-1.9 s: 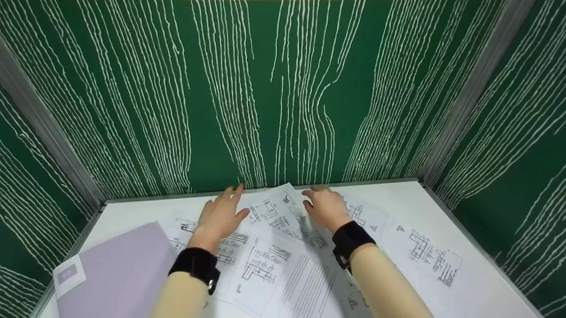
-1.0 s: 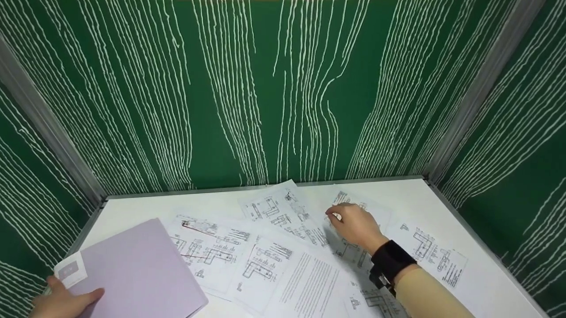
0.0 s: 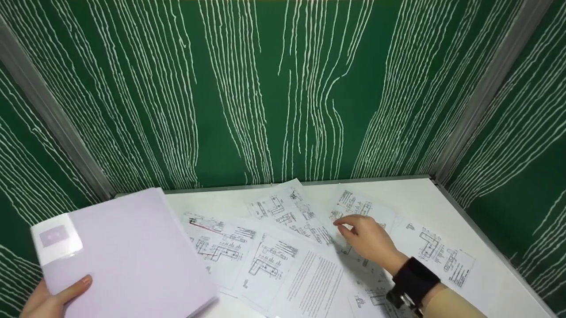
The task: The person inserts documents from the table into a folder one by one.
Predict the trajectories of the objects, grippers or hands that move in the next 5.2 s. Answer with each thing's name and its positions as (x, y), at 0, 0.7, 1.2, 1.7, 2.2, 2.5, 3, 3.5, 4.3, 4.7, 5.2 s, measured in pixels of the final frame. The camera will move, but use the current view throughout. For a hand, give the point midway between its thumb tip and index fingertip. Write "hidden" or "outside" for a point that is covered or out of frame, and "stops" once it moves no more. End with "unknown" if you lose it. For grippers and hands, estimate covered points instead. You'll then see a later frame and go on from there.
lavender folder: (126, 263) (282, 283) (301, 297) (303, 298) (304, 299) (305, 300) (305, 298) (301, 292) (300, 289) (295, 292) (265, 297)
left hand: (103, 268) (256, 286) (273, 300) (276, 290) (281, 285) (284, 293) (288, 290) (345, 291) (369, 314) (346, 304) (217, 297)
right hand: (347, 224) (355, 258) (359, 276) (362, 274) (367, 277) (369, 279) (367, 274) (368, 262) (364, 262) unknown

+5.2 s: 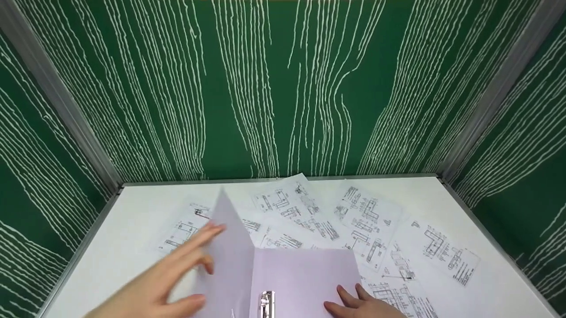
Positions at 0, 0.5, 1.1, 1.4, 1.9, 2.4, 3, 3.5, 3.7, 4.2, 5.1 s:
lavender folder: (270, 287) (260, 296) stops
left hand: (223, 284) (183, 317) (268, 305) (274, 309) (278, 307) (277, 307) (276, 311) (277, 306) (276, 298) (273, 288) (275, 310)

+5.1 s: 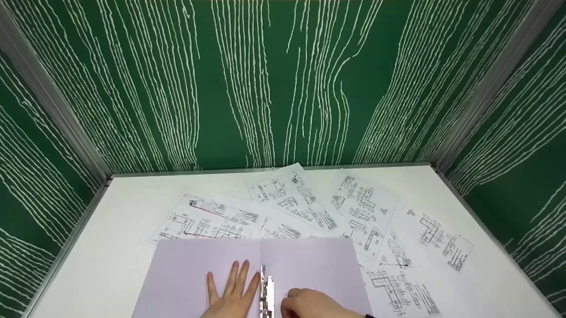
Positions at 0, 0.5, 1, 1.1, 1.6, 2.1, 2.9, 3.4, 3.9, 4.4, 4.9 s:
technical drawing sheet: (361, 214) (361, 214) (361, 214) (361, 214) (361, 214) (368, 211) (412, 209) (397, 231) (355, 267) (329, 284) (322, 287)
right hand: outside (304, 304) (396, 206) (397, 207) (398, 206) (396, 211) (445, 205) (435, 223) (395, 260) (369, 290) (359, 293)

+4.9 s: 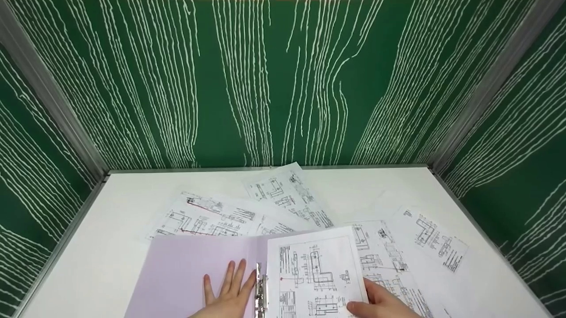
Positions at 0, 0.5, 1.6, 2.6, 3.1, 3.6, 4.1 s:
right hand: (355, 291) (351, 289) (358, 282) (378, 272) (388, 258) (406, 254) (407, 253)

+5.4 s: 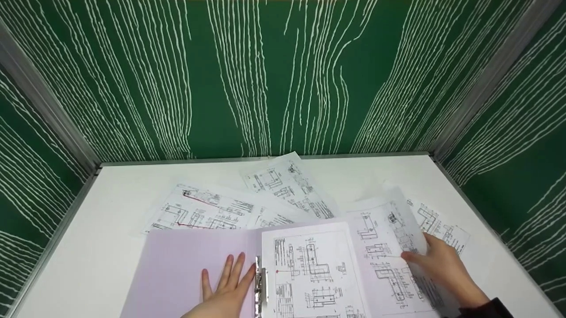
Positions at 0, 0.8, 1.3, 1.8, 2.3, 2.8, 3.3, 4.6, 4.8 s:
technical drawing sheet with thin line: (391, 259) (416, 233) (422, 228) (433, 220) (438, 213) (432, 220) (355, 273) (312, 287) (312, 288)
right hand: (419, 243) (455, 226) (464, 223) (471, 220) (480, 213) (469, 221) (399, 260) (357, 275) (357, 276)

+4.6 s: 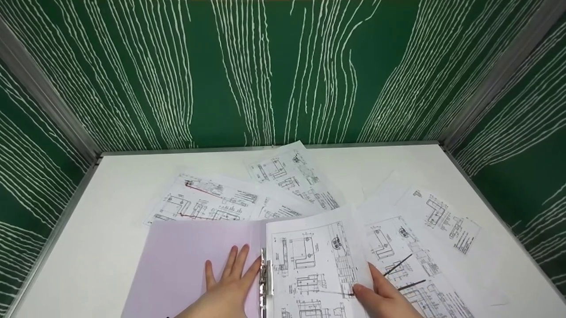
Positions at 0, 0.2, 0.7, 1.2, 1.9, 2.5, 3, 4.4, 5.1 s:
technical drawing sheet with two thick black lines: (411, 274) (411, 274) (411, 274) (411, 274) (411, 274) (411, 274) (411, 274) (424, 276) (440, 271)
right hand: (365, 269) (364, 270) (364, 271) (372, 267) (394, 255) (428, 240) (439, 252) (438, 261) (454, 252)

